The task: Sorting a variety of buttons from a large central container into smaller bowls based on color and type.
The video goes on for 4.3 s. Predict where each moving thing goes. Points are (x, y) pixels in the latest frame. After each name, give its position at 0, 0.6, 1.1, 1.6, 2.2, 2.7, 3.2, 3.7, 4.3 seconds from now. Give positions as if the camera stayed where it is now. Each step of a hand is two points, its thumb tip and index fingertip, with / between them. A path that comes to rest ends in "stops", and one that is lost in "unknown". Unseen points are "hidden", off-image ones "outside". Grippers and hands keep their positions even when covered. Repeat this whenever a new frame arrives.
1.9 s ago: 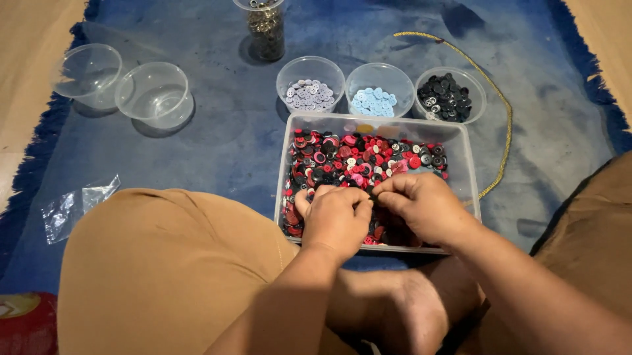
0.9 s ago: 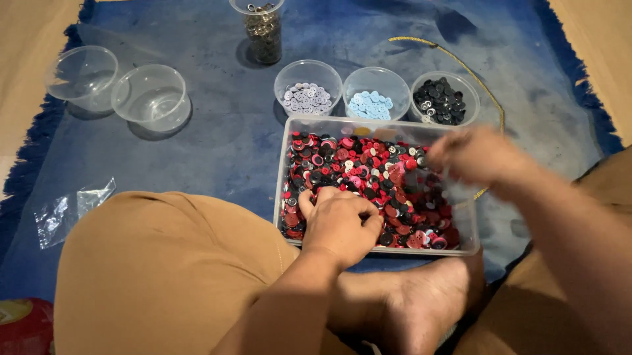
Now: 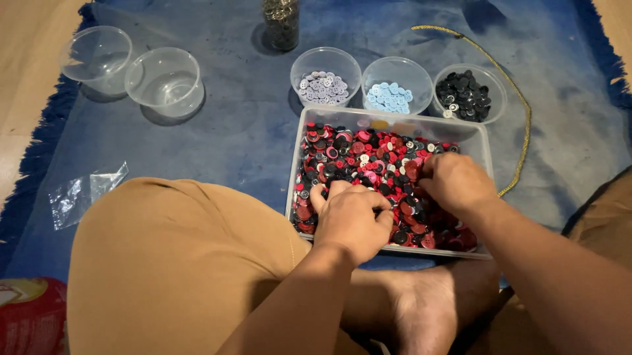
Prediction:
right hand: (423, 187)/(425, 179) (426, 177)/(417, 173) (407, 191)/(407, 185) (456, 146)/(449, 152) (490, 94)/(488, 81) (420, 206)/(427, 202) (439, 203)/(432, 203) (452, 171)/(451, 169) (433, 194)/(432, 193)

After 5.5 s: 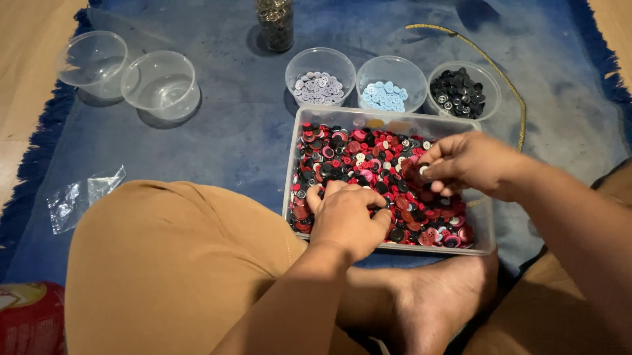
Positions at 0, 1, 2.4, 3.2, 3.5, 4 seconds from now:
right hand: (429, 176)/(424, 171) (418, 198)/(410, 194) (401, 181)/(397, 171) (407, 184)/(404, 179) (445, 135)/(442, 135) (407, 164)/(403, 159)

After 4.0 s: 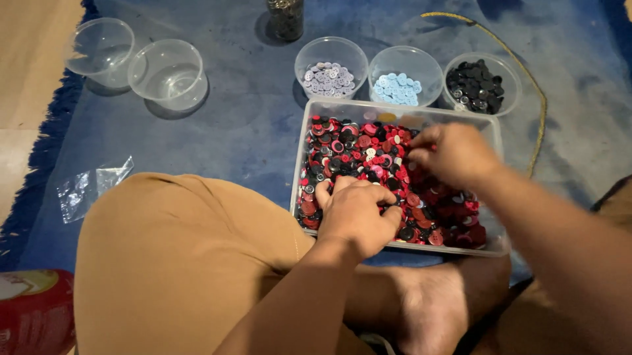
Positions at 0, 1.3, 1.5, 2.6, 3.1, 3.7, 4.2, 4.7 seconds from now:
left hand: (395, 211)/(393, 205) (392, 204)/(393, 204) (391, 205)/(394, 208) (342, 176)/(351, 161) (324, 178)/(330, 163) (335, 193)/(340, 199) (349, 170)/(348, 167) (354, 178)/(352, 165)
right hand: (418, 160)/(414, 154) (411, 203)/(407, 194) (414, 202)/(408, 190) (356, 221)/(340, 210) (428, 196)/(416, 188) (395, 225)/(384, 222) (364, 175)/(355, 155) (380, 189)/(369, 183)

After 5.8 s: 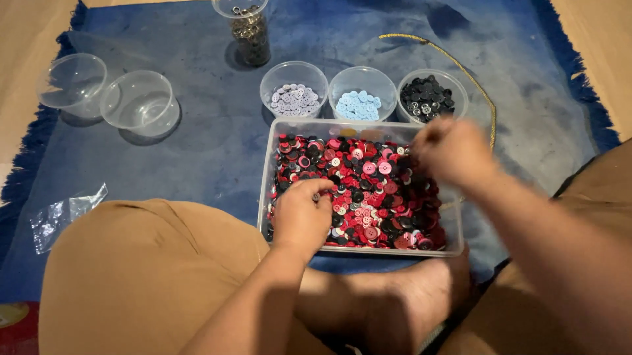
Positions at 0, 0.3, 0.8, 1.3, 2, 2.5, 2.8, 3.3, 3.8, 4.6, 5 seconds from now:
black button: hidden hidden hidden hidden (374, 203) (417, 165) (446, 141) hidden hidden hidden hidden
left hand: (327, 200)/(333, 189) (319, 196)/(298, 167) (372, 214)/(353, 181) (302, 185)/(305, 191) (371, 211)/(375, 205) (371, 211)/(372, 206) (366, 204)/(369, 199) (360, 204)/(363, 199) (370, 211)/(366, 204) (358, 213)/(365, 206) (356, 217)/(363, 198)
right hand: (421, 153)/(417, 153) (464, 132)/(460, 121) (418, 211)/(411, 190) (420, 209)/(414, 192) (383, 211)/(374, 200) (395, 204)/(387, 196) (450, 144)/(445, 144) (464, 108)/(457, 108) (395, 192)/(387, 180) (379, 215)/(372, 212) (384, 214)/(377, 207)

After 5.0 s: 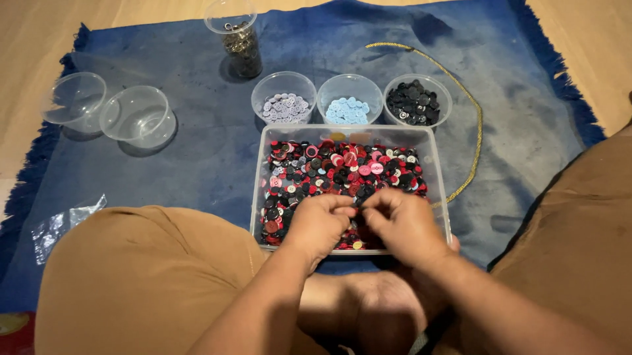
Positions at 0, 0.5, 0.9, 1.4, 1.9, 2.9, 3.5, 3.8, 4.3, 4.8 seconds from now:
glossy black button: hidden hidden hidden hidden hidden (356, 209) (411, 155) (447, 119) (455, 88) hidden
left hand: (344, 222)/(352, 203) (345, 218)/(333, 183) (346, 212)/(343, 182) (294, 188)/(293, 191) (302, 200)/(305, 205) (351, 222)/(355, 206) (341, 214)/(346, 201) (336, 210)/(345, 202) stops
right hand: (372, 218)/(365, 211) (365, 224)/(363, 219) (370, 208)/(367, 204) (436, 107)/(431, 99) (383, 202)/(371, 196) (364, 225)/(356, 218) (421, 151)/(419, 155) (455, 118)/(453, 116) (462, 86)/(467, 82) (424, 136)/(413, 137)

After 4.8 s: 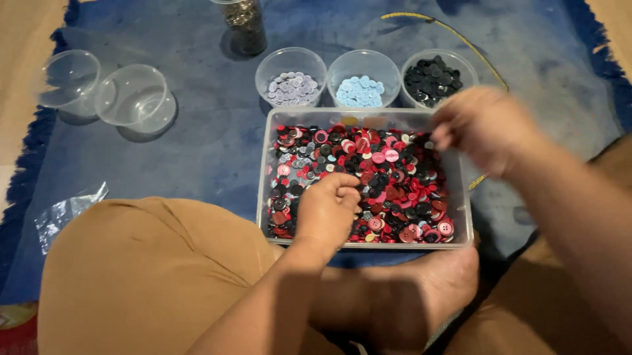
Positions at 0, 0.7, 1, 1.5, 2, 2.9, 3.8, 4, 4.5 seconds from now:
white button: hidden (363, 108) (373, 172) hidden hidden hidden hidden hidden hidden
lavender button: hidden hidden hidden hidden hidden hidden (328, 158) (345, 166) (392, 191)
left hand: (351, 200)/(357, 187) (343, 199)/(344, 180) (338, 191)/(338, 176) (350, 189)/(360, 183) (304, 164)/(308, 167) (313, 169)/(312, 173) (322, 159)/(326, 157) (335, 170)/(340, 167) (373, 186)/(381, 191)
right hand: (449, 120)/(437, 122) (367, 109)/(369, 101) (380, 169)/(373, 171) (389, 203)/(383, 203) (393, 217)/(389, 217) (402, 208)/(390, 194) (397, 206)/(389, 202) (397, 204)/(388, 196) (399, 202)/(393, 202)

